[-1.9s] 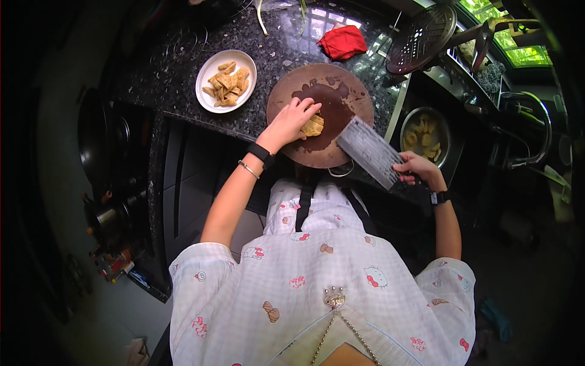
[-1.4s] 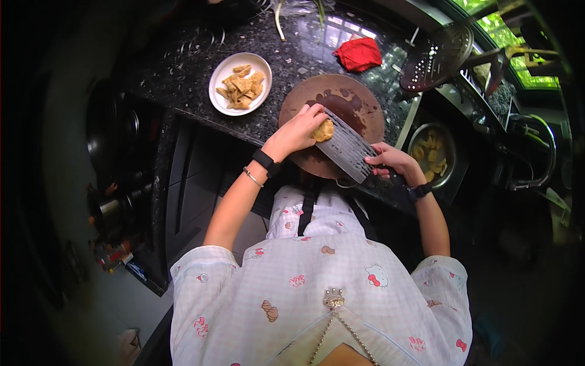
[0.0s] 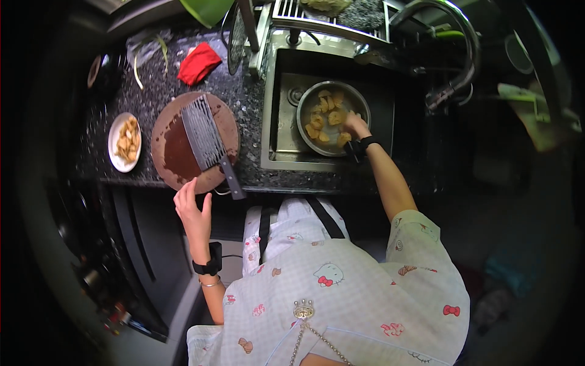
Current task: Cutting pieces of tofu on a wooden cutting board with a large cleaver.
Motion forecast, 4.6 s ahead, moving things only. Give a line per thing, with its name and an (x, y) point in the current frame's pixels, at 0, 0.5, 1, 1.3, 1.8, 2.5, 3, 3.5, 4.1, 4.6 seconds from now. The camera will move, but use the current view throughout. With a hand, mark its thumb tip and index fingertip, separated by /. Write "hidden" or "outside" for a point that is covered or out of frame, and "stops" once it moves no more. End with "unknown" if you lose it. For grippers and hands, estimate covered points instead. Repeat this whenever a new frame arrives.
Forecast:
large steel cleaver: (205, 135) (205, 135) (205, 135) (205, 135) (205, 135) (224, 127) (207, 126) (185, 148) (179, 139) (184, 139)
golden tofu piece: hidden hidden (357, 120) (302, 137) (191, 161) (189, 137) (193, 138) stops
golden tofu piece: hidden hidden hidden (304, 146) (191, 173) (193, 164) stops
left hand: (207, 195)/(194, 179) (258, 215)/(245, 200) (270, 205)/(257, 189) (261, 194)/(251, 184) (196, 205)/(188, 197) (183, 157)/(180, 150) (192, 140)/(190, 141) (197, 152)/(196, 150) stops
right hand: (329, 127)/(333, 124) (316, 129)/(317, 118) (349, 117)/(358, 113) (306, 142)/(309, 133) (199, 161)/(197, 147) (243, 154)/(256, 137) (233, 145)/(237, 141) (227, 156)/(223, 152) (223, 154)/(218, 149) (227, 153)/(223, 149)

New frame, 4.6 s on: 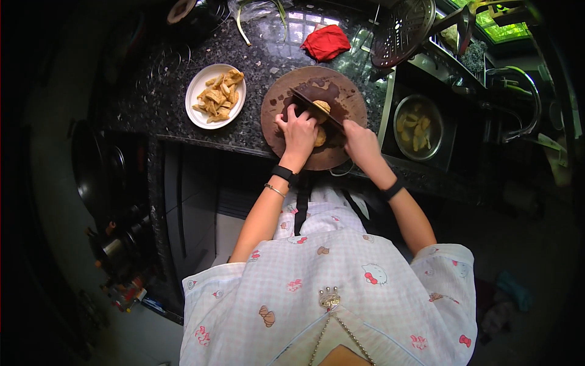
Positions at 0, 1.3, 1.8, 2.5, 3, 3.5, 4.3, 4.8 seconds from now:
large steel cleaver: (318, 109) (363, 114) (345, 125) (242, 95) (351, 113) (318, 128) (309, 129) (313, 135)
golden tofu piece: (319, 111) (316, 112) (315, 111) (208, 93) hidden hidden hidden hidden
golden tofu piece: (320, 136) (320, 136) (320, 136) (320, 136) (316, 134) (319, 128) (310, 125) (317, 130)
left hand: (314, 125)/(314, 121) (303, 120)/(311, 98) (310, 116)/(324, 101) (209, 99)/(208, 84) (309, 148)/(315, 135) (318, 142)/(319, 134) (317, 142)/(319, 138) (312, 143)/(314, 139)
right hand: (350, 135)/(349, 130) (381, 134)/(386, 138) (367, 133)/(374, 134) (265, 98)/(271, 93) (375, 138)/(377, 134) (355, 142)/(354, 138) (342, 134)/(340, 129) (354, 147)/(352, 141)

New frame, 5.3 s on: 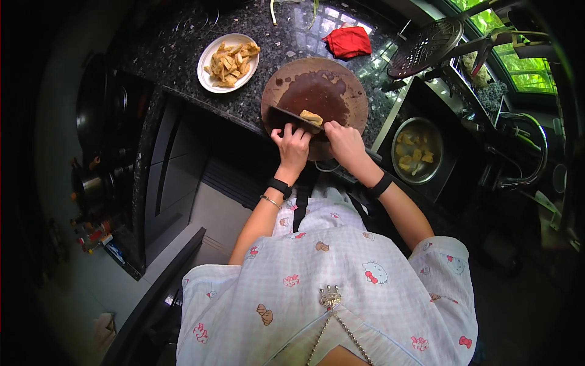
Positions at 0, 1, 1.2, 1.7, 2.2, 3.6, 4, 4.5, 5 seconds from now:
large steel cleaver: (298, 122) (344, 146) (332, 135) (319, 109) (330, 117) stops
golden tofu piece: (311, 120) (315, 121) (309, 117) (228, 57) hidden hidden hidden hidden hidden
golden tofu piece: hidden hidden hidden hidden hidden (440, 160) (375, 142) (318, 103) (324, 100)
golden tofu piece: hidden hidden hidden hidden hidden (437, 165) (371, 153) (317, 126) (317, 126)
left hand: (307, 134)/(308, 133) (311, 128)/(318, 112) (306, 124)/(310, 106) (232, 62)/(230, 48) (284, 121)/(290, 93) (389, 210)/(384, 195) (370, 203)/(363, 189) (300, 165)/(296, 153) (317, 109)/(312, 94)
right hand: (332, 134)/(332, 131) (364, 162)/(370, 163) (352, 151)/(357, 152) (333, 130)/(336, 136) (336, 133)/(352, 131) (438, 157)/(441, 156) (370, 151)/(373, 142) (316, 104)/(326, 98) (337, 154)/(352, 151)

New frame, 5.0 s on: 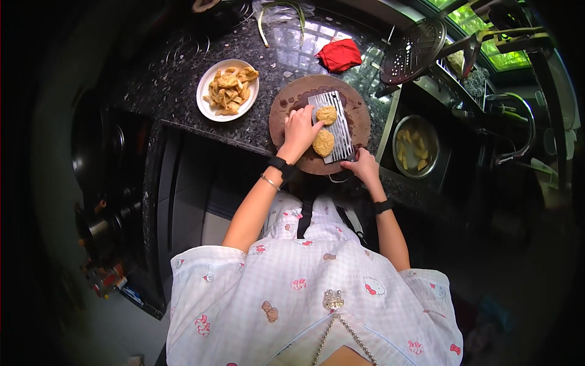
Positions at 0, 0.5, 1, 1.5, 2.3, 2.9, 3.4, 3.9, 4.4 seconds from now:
large steel cleaver: (335, 129) (339, 119) (338, 100) (326, 98) (327, 100) (321, 95) (348, 105) (371, 134) (345, 115)
golden tofu piece: (326, 114) (322, 112) (323, 106) (323, 107) (326, 106) (320, 109) (322, 107) (324, 109) (315, 103)
left hand: (321, 124)/(314, 110) (316, 116)/(309, 110) (319, 115)/(313, 105) (314, 117)/(311, 114) (317, 116)/(312, 115) (316, 117)/(310, 114) (317, 119)/(311, 109) (319, 116)/(327, 98) (309, 112)/(313, 94)
right hand: (344, 164)/(357, 158) (349, 145)/(351, 149) (362, 126)/(360, 119) (360, 129)/(352, 111) (359, 129)/(353, 114) (350, 121)/(342, 106) (373, 130)/(369, 117) (396, 144)/(390, 142) (371, 126)/(363, 122)

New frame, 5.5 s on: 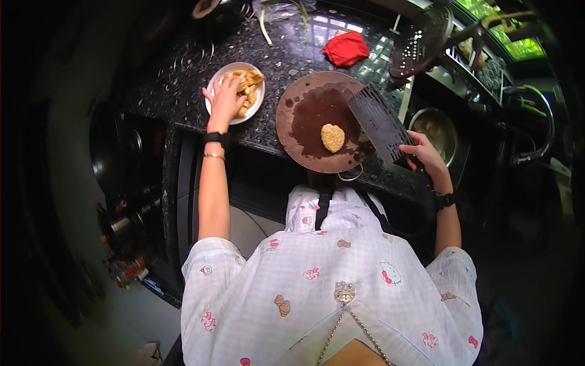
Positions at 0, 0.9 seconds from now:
large steel cleaver: (379, 124) (324, 121)
left hand: (245, 97)/(244, 82) (325, 140)/(326, 134)
right hand: (400, 146)/(395, 140) (364, 153)/(360, 141)

